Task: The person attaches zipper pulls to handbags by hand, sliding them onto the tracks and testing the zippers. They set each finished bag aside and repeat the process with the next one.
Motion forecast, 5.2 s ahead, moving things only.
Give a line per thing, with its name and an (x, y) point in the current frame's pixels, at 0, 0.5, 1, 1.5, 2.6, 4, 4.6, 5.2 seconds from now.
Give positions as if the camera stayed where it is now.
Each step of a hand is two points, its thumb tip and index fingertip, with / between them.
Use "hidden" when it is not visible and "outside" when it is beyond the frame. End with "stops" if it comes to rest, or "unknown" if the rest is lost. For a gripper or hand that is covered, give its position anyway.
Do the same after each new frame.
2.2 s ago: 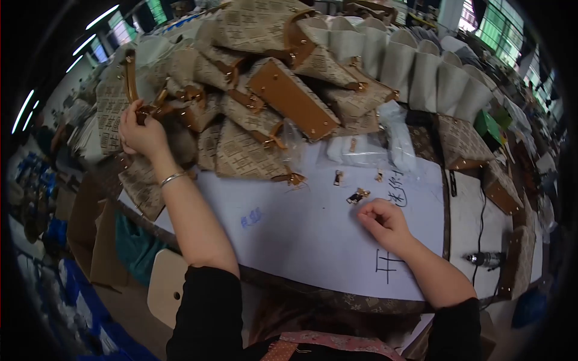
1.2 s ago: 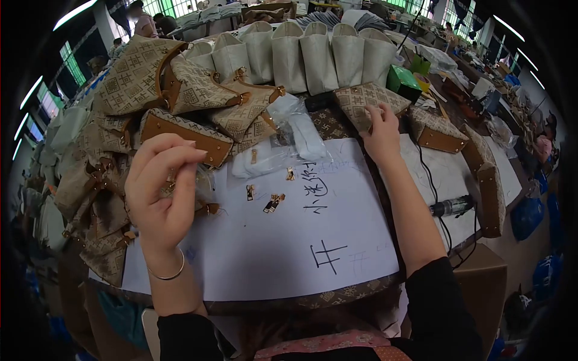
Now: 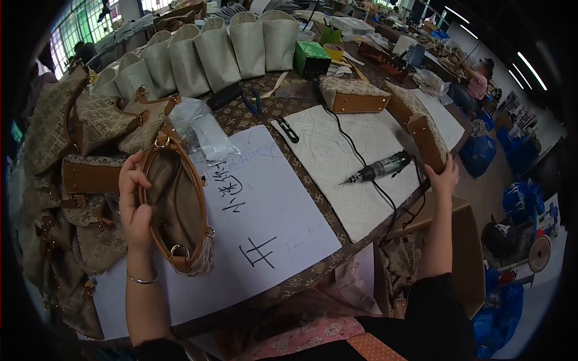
beige patterned handbag with tan trim: (177, 206) (220, 225) (274, 302) (221, 273) (221, 262) (196, 276) (204, 271) (206, 270)
beige patterned handbag with tan trim: (419, 129) (400, 124) stops
corded electric screwdriver: (381, 168) (361, 139) (308, 146) (204, 178) stops
gold zipper pull: (202, 180) (202, 180) (202, 180) (205, 177) (189, 186) (178, 225) (184, 233) (181, 229)
left hand: (148, 206)/(145, 190) (189, 235)/(201, 211) (250, 301)/(261, 256) (197, 262)/(198, 219) (195, 224)/(191, 198) (172, 235)/(162, 228) (171, 232)/(171, 228) (169, 227)/(167, 226)
right hand: (435, 164)/(449, 153) (372, 172)/(357, 168) (316, 113)/(320, 103) (211, 187)/(203, 183) (184, 172)/(176, 184) (182, 226)/(169, 219) (198, 212)/(185, 208) (193, 206)/(184, 203)

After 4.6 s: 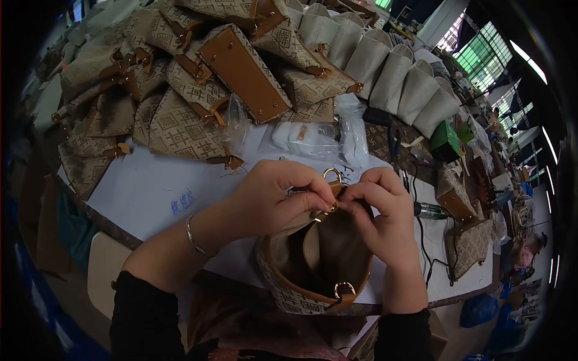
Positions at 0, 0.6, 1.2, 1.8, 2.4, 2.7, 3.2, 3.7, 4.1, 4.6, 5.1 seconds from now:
beige patterned handbag with tan trim: (314, 258) (316, 258) (317, 258) (317, 262) (318, 267) (318, 268) (316, 266) (320, 277) (296, 274) (295, 279) (293, 278)
gold zipper pull: (325, 212) (332, 205) (334, 200) (350, 201) (353, 205) (338, 208) (352, 201) (350, 209) (303, 193) (301, 208) (300, 223)
left hand: (322, 203)/(327, 200) (322, 197)/(323, 195) (316, 189)/(317, 187) (322, 196)/(324, 191) (324, 211)/(324, 203) (315, 210)/(322, 201) (320, 200)/(319, 196) (318, 192)/(314, 192) (307, 172)/(310, 170) (316, 174)/(318, 174) (315, 168)/(313, 167)
right hand: (350, 206)/(349, 195) (347, 197)/(349, 190) (337, 203)/(338, 197) (337, 203)/(338, 199) (334, 209)/(334, 205) (333, 211)/(334, 202) (321, 218)/(328, 198) (317, 221)/(333, 212) (321, 208)/(327, 176) (315, 205)/(324, 183) (329, 211)/(326, 192)

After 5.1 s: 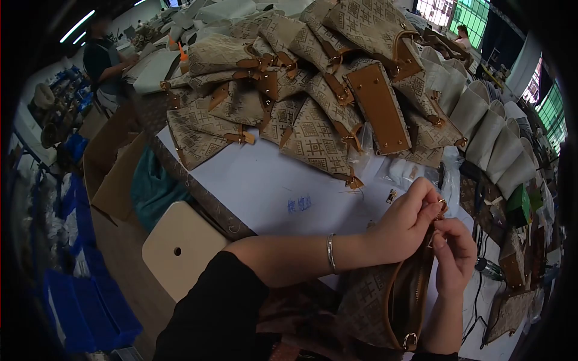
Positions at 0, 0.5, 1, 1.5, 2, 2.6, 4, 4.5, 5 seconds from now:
beige patterned handbag with tan trim: (390, 291) (392, 285) (425, 239) (432, 237) (438, 245) (446, 239) (491, 187) stops
beige patterned handbag with tan trim: (513, 264) (513, 264) (513, 264) (513, 264) (513, 264) (513, 264) (528, 235) (452, 204) (431, 229)
gold zipper pull: (438, 235) (443, 241) (419, 253) (407, 285) hidden hidden hidden hidden hidden
left hand: (433, 206)/(432, 204) (441, 217)/(442, 224) (477, 184)/(472, 178) (467, 200)/(456, 190) (463, 217)/(457, 204) (472, 209)/(475, 180) (456, 188)/(471, 166) (434, 114)/(440, 108) (435, 187)/(440, 180)
right hand: (434, 242)/(437, 226) (427, 243)/(438, 232) (411, 261)/(420, 247) (407, 297)/(409, 291) (409, 293)/(407, 287) (404, 291)/(417, 269) (522, 243)/(525, 242) (418, 275)/(429, 272) (413, 229)/(421, 220)

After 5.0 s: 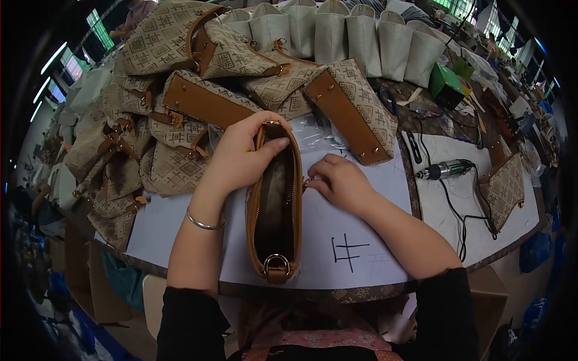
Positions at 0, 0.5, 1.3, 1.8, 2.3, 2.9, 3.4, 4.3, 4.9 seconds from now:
beige patterned handbag with tan trim: (275, 200) (288, 220) (299, 245) (327, 232) (332, 227) (331, 229) (333, 228) (331, 227) (333, 231)
gold zipper pull: (308, 181) (380, 121) (293, 219) (350, 153) (336, 158) (330, 164) (334, 170) (325, 169) (324, 184)
left hand: (285, 142)/(287, 131) (276, 228)/(261, 200) (292, 175)/(323, 162) (310, 183)/(321, 159) (312, 167)/(316, 162) (317, 167)/(312, 156) unknown
right hand: (313, 187)/(317, 173) (382, 115)/(370, 108) (318, 226)/(307, 224) (357, 147)/(342, 145) (339, 163)/(333, 148) (338, 167)/(328, 152) (340, 163)/(332, 152) (338, 165)/(331, 152) (350, 157)/(347, 147)

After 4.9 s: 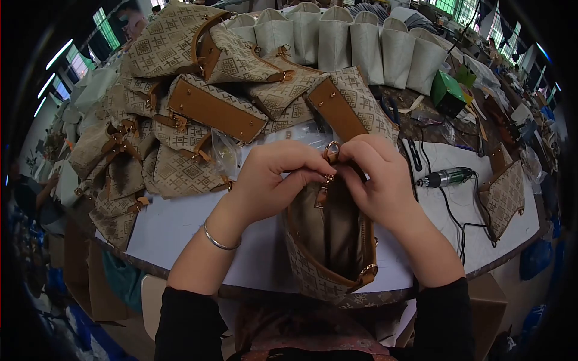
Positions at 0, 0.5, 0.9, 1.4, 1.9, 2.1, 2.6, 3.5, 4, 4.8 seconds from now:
beige patterned handbag with tan trim: (331, 236) (320, 230) (314, 230) stops
gold zipper pull: (323, 190) (320, 170) (323, 178) (328, 187) (329, 189) (329, 189) (330, 189) (332, 188) stops
black thread snips: (415, 155) (415, 155) (415, 155) (415, 155) (421, 114) (399, 133) (364, 161) (388, 136) (367, 153) (416, 158)
left hand: (319, 176)/(327, 170) (309, 162)/(316, 155) (314, 170)/(321, 166) (318, 180)/(327, 178) (319, 182)/(329, 179) (320, 181)/(328, 179) (322, 181)/(328, 178) (323, 181)/(329, 179) (324, 183)/(330, 180) (322, 178)/(328, 177)
right hand: (349, 164)/(346, 154) (336, 167)/(339, 159) (349, 154)/(349, 157) (404, 123)/(409, 126) (421, 126)/(423, 127) (403, 137)/(405, 145) (363, 172)/(375, 166) (387, 146)/(393, 157) (371, 158)/(382, 161) (351, 171)/(344, 158)

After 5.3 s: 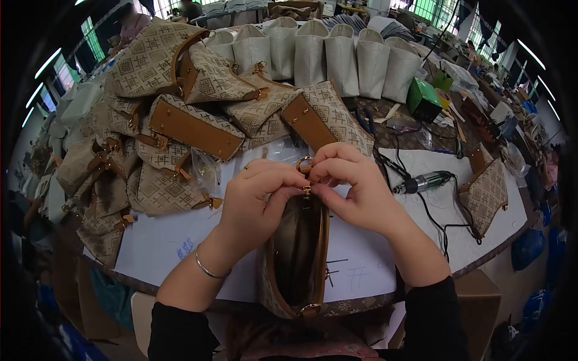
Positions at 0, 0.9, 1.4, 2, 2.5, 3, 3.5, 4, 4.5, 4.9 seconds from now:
beige patterned handbag with tan trim: (294, 251) (291, 250) (290, 252) (291, 252) (288, 253) (271, 264) (205, 238) (218, 276) (216, 264) (262, 205)
gold zipper pull: (307, 195) (294, 192) (303, 188) (306, 190) (304, 190) (284, 204) (245, 259) (260, 293) (263, 310) hidden
left hand: (296, 187)/(301, 183) (277, 181)/(288, 178) (291, 184)/(298, 176) (301, 195)/(301, 185) (299, 195)/(297, 186) (280, 172)/(275, 171) (162, 142)/(165, 141) (184, 218)/(186, 195) (204, 157)/(206, 165) (153, 148)/(150, 125)
right hand: (319, 189)/(316, 181) (311, 192)/(310, 186) (308, 192)/(307, 180) (310, 189)/(308, 182) (309, 190)/(307, 180) (287, 202)/(278, 192) (245, 273)/(242, 263) (264, 299)/(254, 293) (252, 321)/(253, 311) (313, 245)/(344, 209)

